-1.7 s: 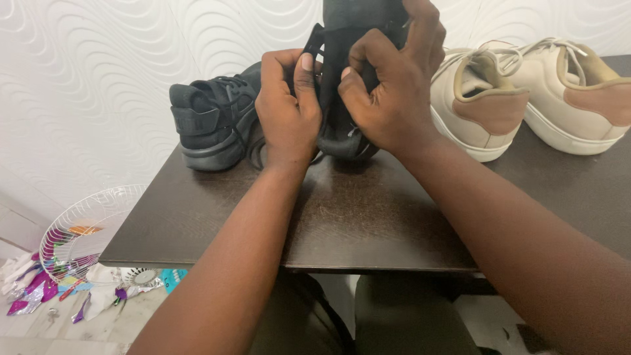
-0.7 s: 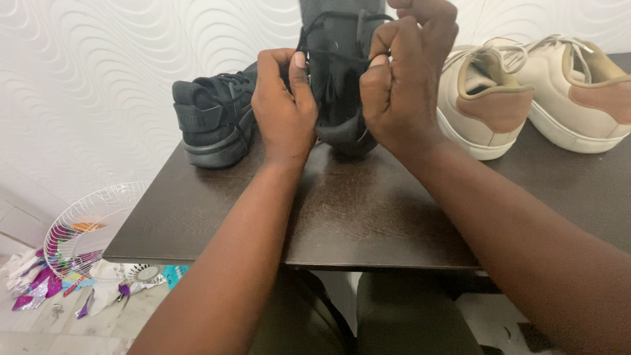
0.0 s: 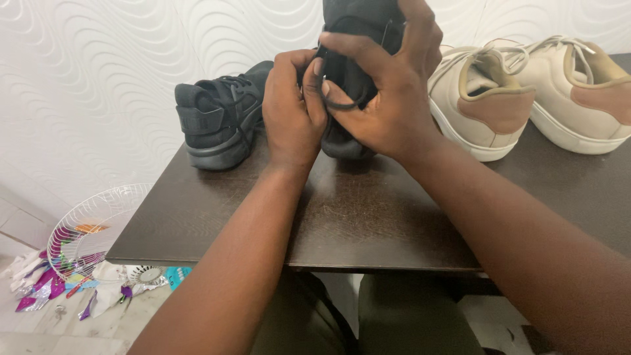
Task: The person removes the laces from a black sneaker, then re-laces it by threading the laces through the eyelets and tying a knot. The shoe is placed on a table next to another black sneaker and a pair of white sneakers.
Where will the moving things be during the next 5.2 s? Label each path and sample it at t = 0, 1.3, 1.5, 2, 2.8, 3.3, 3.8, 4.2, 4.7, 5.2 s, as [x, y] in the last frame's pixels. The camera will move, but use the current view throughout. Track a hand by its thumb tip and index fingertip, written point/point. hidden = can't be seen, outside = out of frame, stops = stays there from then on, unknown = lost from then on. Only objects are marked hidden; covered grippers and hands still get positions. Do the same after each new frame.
black shoelace: [340, 103] [337, 101] [340, 105] [348, 97] [345, 93] [333, 80] [339, 96] [350, 96] [334, 91] [332, 89]
left hand: [319, 63]/[314, 61] [323, 62]/[325, 60] [320, 62]/[322, 59] [312, 62]/[315, 57] [311, 63]/[315, 56] [320, 64]/[321, 54] [311, 62]/[313, 55] [306, 61]/[310, 57] [318, 64]/[315, 56] [317, 63]/[317, 58]
right hand: [319, 89]/[328, 47] [330, 60]/[342, 56] [328, 72]/[342, 53] [335, 84]/[348, 77] [334, 82]/[352, 66] [332, 63]/[343, 57] [323, 77]/[353, 70] [344, 86]/[352, 69] [329, 74]/[341, 51] [320, 82]/[338, 71]

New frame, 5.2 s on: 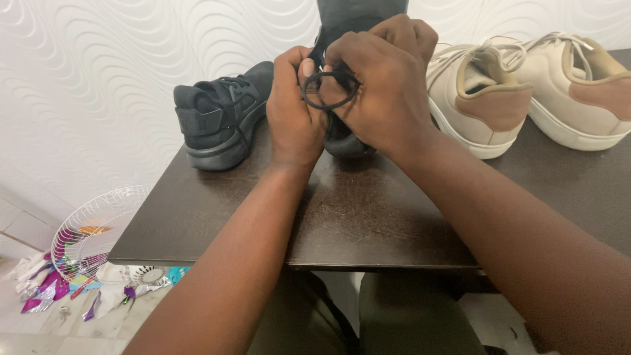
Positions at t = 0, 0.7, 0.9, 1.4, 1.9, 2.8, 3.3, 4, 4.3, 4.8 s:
black sneaker: [351, 69] [354, 68] [352, 70] [352, 69] [352, 69] [350, 70] [348, 70] [345, 75] [348, 76] [362, 83]
black shoelace: [330, 89] [350, 78] [339, 90] [330, 74] [326, 76] [390, 30] [391, 64] [347, 21] [347, 21] [331, 58]
left hand: [315, 63]/[315, 58] [297, 61]/[307, 57] [305, 63]/[311, 61] [313, 63]/[317, 58] [309, 63]/[313, 58] [290, 63]/[300, 62] [288, 66]/[299, 66] [292, 65]/[300, 69] [299, 69]/[301, 75] [315, 86]/[311, 77]
right hand: [318, 82]/[336, 71] [333, 64]/[353, 67] [327, 72]/[342, 32] [322, 70]/[333, 60] [311, 78]/[332, 71] [417, 21]/[429, 11] [391, 57]/[437, 28] [359, 53]/[393, 2] [371, 48]/[389, 18] [378, 56]/[392, 41]

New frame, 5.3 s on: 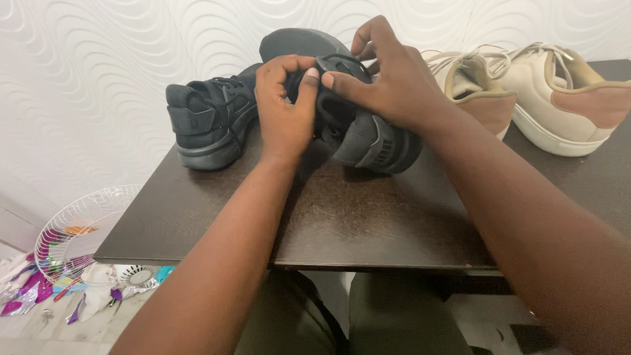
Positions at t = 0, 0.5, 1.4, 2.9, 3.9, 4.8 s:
black sneaker: [345, 104] [332, 108] [334, 104] [328, 100] [335, 104] [334, 103]
black shoelace: [319, 65] [300, 78] [308, 77] [291, 70] [310, 72] [291, 69]
left hand: [312, 76]/[308, 66] [283, 78]/[295, 84] [314, 79]/[309, 70] [273, 79]/[269, 86] [318, 80]/[313, 75] [301, 83]/[267, 37]
right hand: [333, 84]/[359, 49] [324, 90]/[330, 80] [323, 89]/[323, 67] [330, 79]/[334, 64] [326, 87]/[332, 73] [323, 88]/[327, 72]

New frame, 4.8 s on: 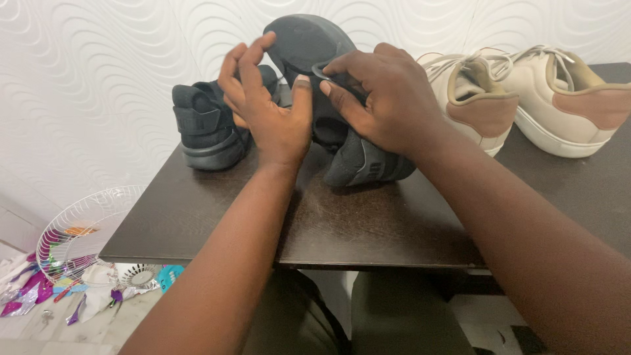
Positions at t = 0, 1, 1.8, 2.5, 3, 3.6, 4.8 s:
black shoelace: [294, 71] [299, 79] [311, 79] [299, 79] [316, 74] [317, 75] [323, 62]
left hand: [303, 85]/[270, 40] [286, 76]/[281, 85] [322, 79]/[314, 77] [288, 87]/[283, 97] [320, 80]/[314, 65] [316, 85]/[312, 84] [320, 80]/[315, 82]

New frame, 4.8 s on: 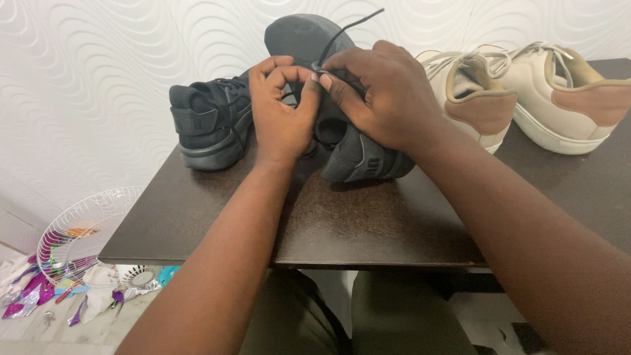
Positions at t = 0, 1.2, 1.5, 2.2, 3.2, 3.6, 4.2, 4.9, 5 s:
black sneaker: [333, 103] [334, 105] [334, 101] [347, 92] [358, 105] [353, 92] [360, 94] [352, 90] [350, 92]
black shoelace: [319, 61] [316, 67] [300, 79] [304, 122] [318, 129] [313, 125] stops
left hand: [317, 79]/[311, 81] [318, 82]/[315, 82] [300, 84]/[295, 91] [283, 85]/[277, 83] [322, 80]/[314, 71] [294, 85]/[307, 71] [305, 82]/[307, 93] [302, 85]/[308, 78] [301, 84]/[307, 81]
right hand: [324, 85]/[328, 70] [324, 86]/[328, 73] [329, 82]/[333, 71] [352, 63]/[358, 50] [385, 54]/[381, 63] [385, 47]/[384, 49] [402, 43]/[394, 52] [400, 46]/[396, 29] [399, 45]/[391, 32]

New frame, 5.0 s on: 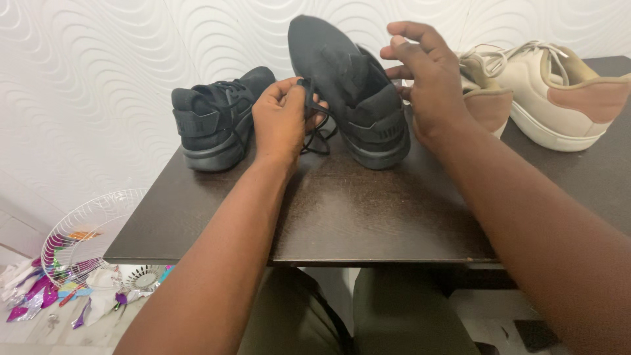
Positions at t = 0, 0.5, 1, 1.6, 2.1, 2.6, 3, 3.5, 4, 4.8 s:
black sneaker: [349, 93] [345, 103] [340, 81] [338, 87] [339, 93] [335, 92] stops
black shoelace: [317, 124] [315, 123] [319, 135] [327, 99] [328, 98] [304, 75] [300, 64] [326, 88] [320, 91] [313, 100]
left hand: [300, 85]/[306, 82] [304, 88]/[311, 91] [313, 93]/[303, 86] [314, 87]/[312, 86] [324, 94]/[317, 93] [246, 80]/[255, 73] [286, 76]/[259, 60] [311, 76]/[301, 54] [309, 85]/[300, 85] [289, 88]/[273, 71]
right hand: [398, 45]/[390, 31] [353, 92]/[356, 87] [338, 120]/[345, 95] [349, 93]/[350, 89] [350, 83]/[360, 86] [351, 75]/[364, 74] [351, 74]/[362, 73] [344, 83]/[355, 85] stops

